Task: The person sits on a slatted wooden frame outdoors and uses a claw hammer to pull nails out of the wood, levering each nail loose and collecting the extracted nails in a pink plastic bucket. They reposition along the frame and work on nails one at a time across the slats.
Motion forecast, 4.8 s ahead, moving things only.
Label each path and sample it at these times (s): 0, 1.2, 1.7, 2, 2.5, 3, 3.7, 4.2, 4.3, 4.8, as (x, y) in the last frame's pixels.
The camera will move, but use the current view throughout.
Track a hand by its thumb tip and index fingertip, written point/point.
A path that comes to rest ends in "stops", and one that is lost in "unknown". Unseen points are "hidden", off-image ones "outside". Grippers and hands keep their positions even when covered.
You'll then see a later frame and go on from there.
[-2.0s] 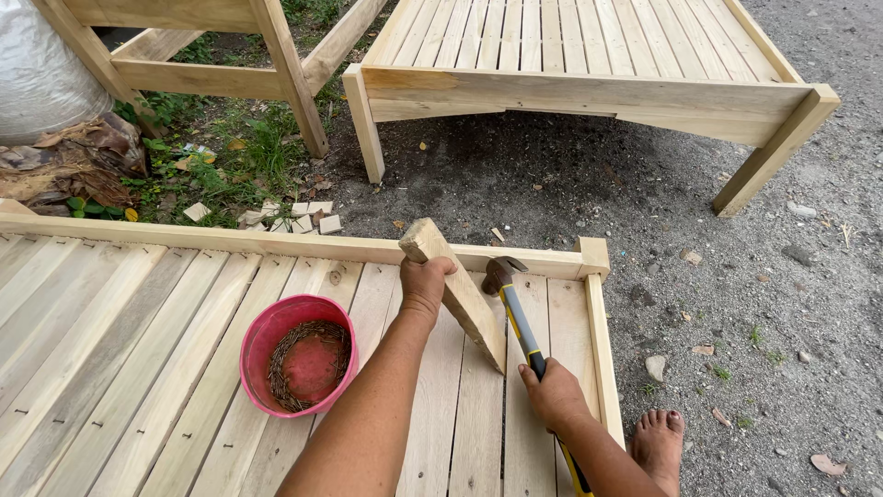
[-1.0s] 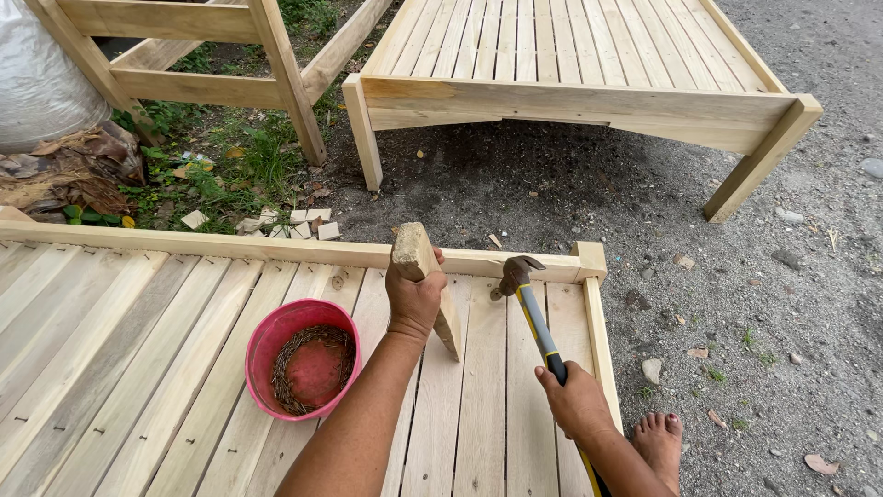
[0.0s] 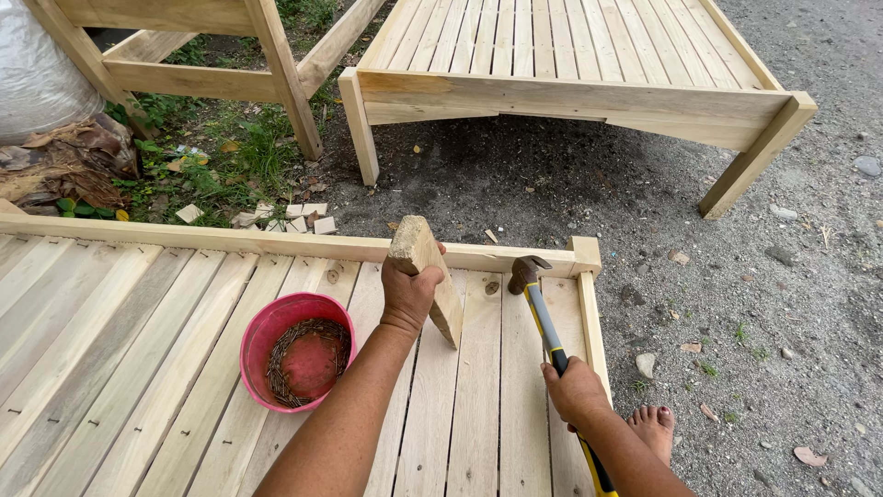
claw hammer with yellow, grey and black handle: (553, 345) (526, 307) (528, 306) (540, 304) (541, 285) (558, 274) (556, 279) (531, 312) (536, 305) (525, 314)
left hand: (433, 274)/(441, 251) (450, 274)/(439, 249) (450, 275)/(440, 251) (451, 272)/(439, 248) (452, 274)/(442, 250) stops
right hand: (543, 366)/(562, 382) (516, 344)/(538, 350) (533, 367)/(553, 362) (540, 365)/(559, 364) (533, 349)/(554, 348) (549, 344)/(571, 337) (540, 349)/(569, 349) (535, 376)/(557, 372) (535, 370)/(560, 370) (538, 378)/(554, 373)

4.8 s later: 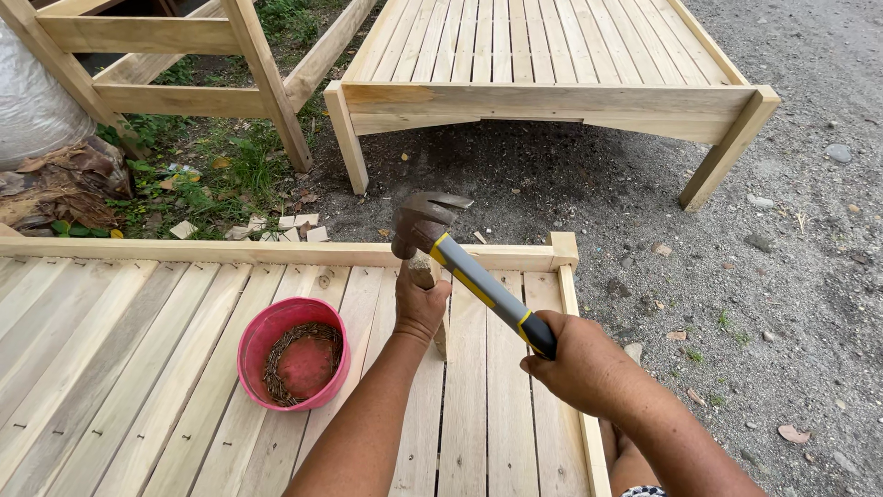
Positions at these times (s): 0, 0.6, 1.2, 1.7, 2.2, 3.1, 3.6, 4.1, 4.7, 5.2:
claw hammer with yellow, grey and black handle: (508, 308) (519, 315) (509, 317) (483, 330) (493, 327) (492, 285) (490, 310) (485, 338) (482, 317) (513, 355)
left hand: (441, 280)/(432, 255) (440, 283)/(430, 258) (440, 291)/(428, 266) (446, 293)/(438, 273) (447, 294)/(436, 269) (447, 295)/(438, 270) (444, 293)/(434, 268) (443, 291)/(434, 270) (442, 287)/(432, 266) (440, 275)/(429, 256)
right hand: (522, 368)/(538, 363) (527, 377)/(546, 371) (498, 355)/(518, 351) (482, 357)/(493, 346) (493, 358)/(504, 352) (485, 322)/(501, 323) (482, 339)/(498, 336) (488, 362)/(492, 351) (475, 345)/(487, 340) (504, 385)/(521, 384)

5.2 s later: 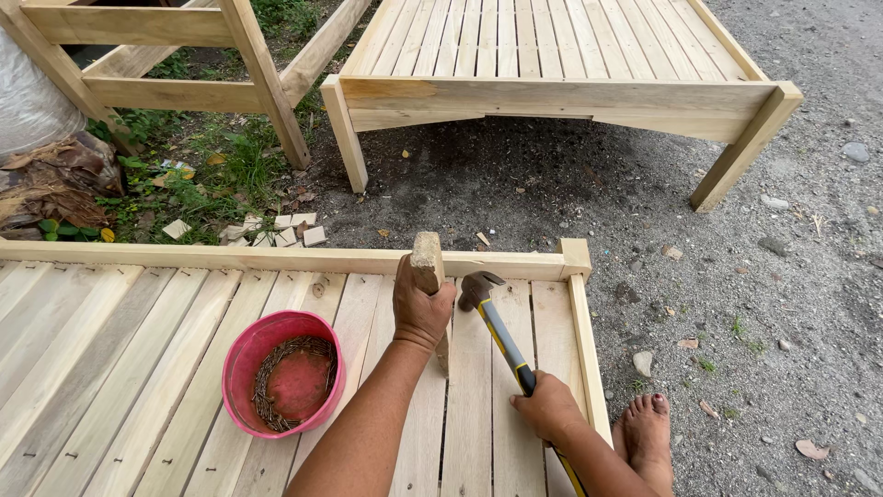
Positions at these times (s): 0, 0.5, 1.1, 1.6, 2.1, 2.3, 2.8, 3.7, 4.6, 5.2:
claw hammer with yellow, grey and black handle: (517, 364) (530, 359) (508, 400) (503, 398) (555, 379) (568, 381) (558, 381) (560, 311) (595, 289) (596, 331)
tapered wooden wedge: (430, 286) (429, 280) (443, 295) (541, 304) (467, 298) (460, 300) (466, 304) (468, 300) (481, 289) (488, 300)
left hand: (442, 282)/(430, 262) (439, 263)/(428, 249) (449, 298)/(441, 269) (543, 300)/(543, 261) (474, 290)/(467, 260) (466, 295)/(462, 263) (472, 295)/(461, 266) (482, 284)/(467, 257) (496, 287)/(478, 262) (508, 323)/(477, 277)
right hand: (509, 397)/(526, 396) (509, 375)/(523, 380) (477, 419)/(489, 430) (481, 412)/(487, 426) (537, 398)/(543, 404) (547, 402)/(556, 408) (543, 413)/(553, 412) (571, 364)/(590, 352) (585, 348)/(601, 326) (569, 371)/(589, 374)

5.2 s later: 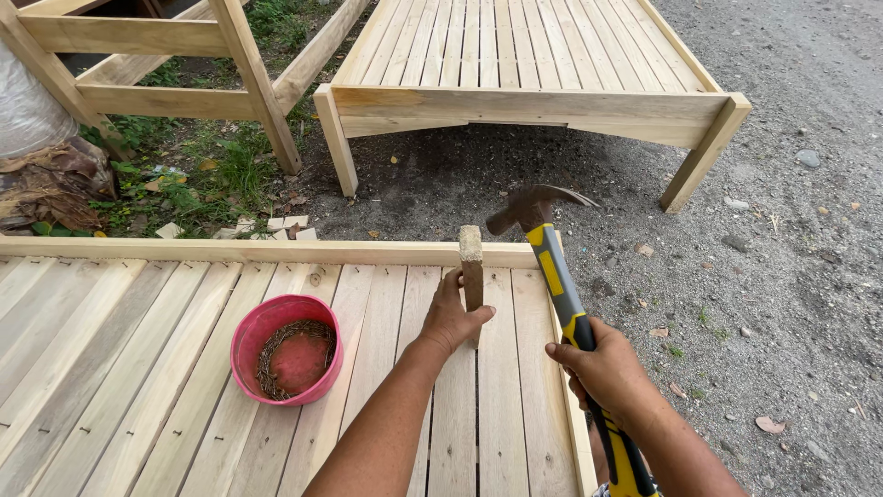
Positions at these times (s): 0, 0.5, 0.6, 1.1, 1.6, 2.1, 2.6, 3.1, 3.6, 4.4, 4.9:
claw hammer with yellow, grey and black handle: (570, 312) (535, 368) (537, 369) (542, 383) (539, 386) (537, 385) (536, 385) (533, 384) (525, 385) (558, 338) (529, 345)
small metal nail: hidden hidden hidden hidden hidden hidden (317, 334) (289, 320) (353, 200) (530, 272) hidden
left hand: (492, 311)/(463, 269) (328, 323)/(331, 304) (316, 324)/(319, 306) (343, 352)/(328, 322) (326, 345)/(321, 327) (309, 336)/(312, 330) (313, 337)/(319, 331) (282, 326)/(283, 307) (350, 205)/(352, 196) (523, 276)/(522, 271) (485, 298)/(484, 295)
right hand: (546, 348)/(564, 351) (513, 386)/(525, 395) (515, 388)/(525, 397) (517, 402)/(527, 413) (513, 403)/(524, 411) (509, 402)/(520, 409) (508, 402)/(520, 409) (505, 402)/(515, 408) (498, 401)/(511, 409) (545, 358)/(565, 352) (525, 365)/(536, 357)

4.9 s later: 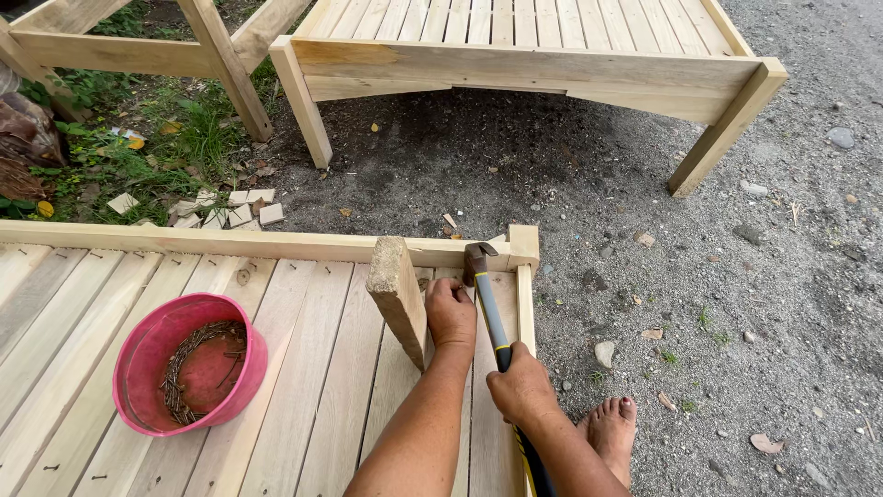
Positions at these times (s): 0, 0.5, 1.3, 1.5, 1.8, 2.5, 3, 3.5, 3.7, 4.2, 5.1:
claw hammer with yellow, grey and black handle: (502, 349) (522, 355) (520, 356) (527, 348) (519, 352) (530, 339) (522, 339) (536, 336) (536, 319) (515, 339) (521, 317)
left hand: (459, 291)/(459, 288) (454, 285)/(454, 283) (458, 280)/(458, 278) (461, 282)/(457, 280) (461, 279)/(458, 281) (470, 323)/(464, 298) (481, 354)/(476, 338) (490, 359)/(486, 332) (490, 356)/(489, 330) (483, 355)/(478, 329) (475, 364)/(481, 325)
right hand: (495, 372)/(510, 362) (506, 368)/(525, 377) (505, 372)/(528, 375) (509, 363)/(533, 367) (501, 362)/(527, 368) (511, 349)/(538, 355) (504, 347)/(531, 357) (518, 346)/(544, 354) (519, 332)/(546, 342) (498, 348)/(523, 353) (502, 330)/(527, 336)

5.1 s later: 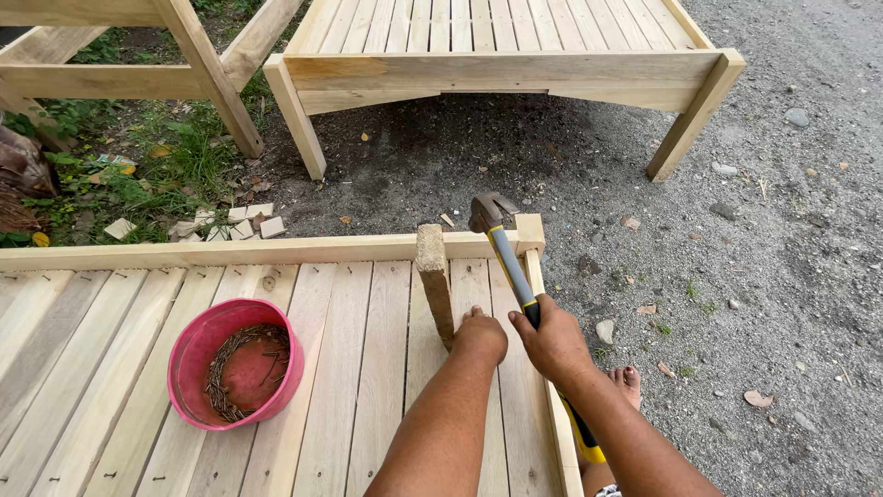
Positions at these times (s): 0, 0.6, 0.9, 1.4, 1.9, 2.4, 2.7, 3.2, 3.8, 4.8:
claw hammer with yellow, grey and black handle: (528, 302) (525, 314) (533, 324) (532, 311) (539, 293) (536, 298) (528, 323) (529, 323) (528, 322) (537, 346)
left hand: (486, 353)/(487, 316) (493, 347)/(489, 318) (494, 358)/(491, 323) (493, 353)/(491, 320) (493, 353)/(494, 322) (495, 357)/(491, 316) (495, 358)/(493, 316) (495, 356)/(491, 315) (496, 358)/(492, 312) (491, 367)/(491, 341)
right hand: (512, 315)/(535, 320) (514, 329)/(535, 331) (521, 334)/(540, 335) (520, 327)/(539, 328) (522, 308)/(540, 319) (522, 313)/(541, 325) (513, 332)/(531, 339) (514, 330)/(533, 335) (513, 332)/(533, 338) (517, 355)/(531, 375)

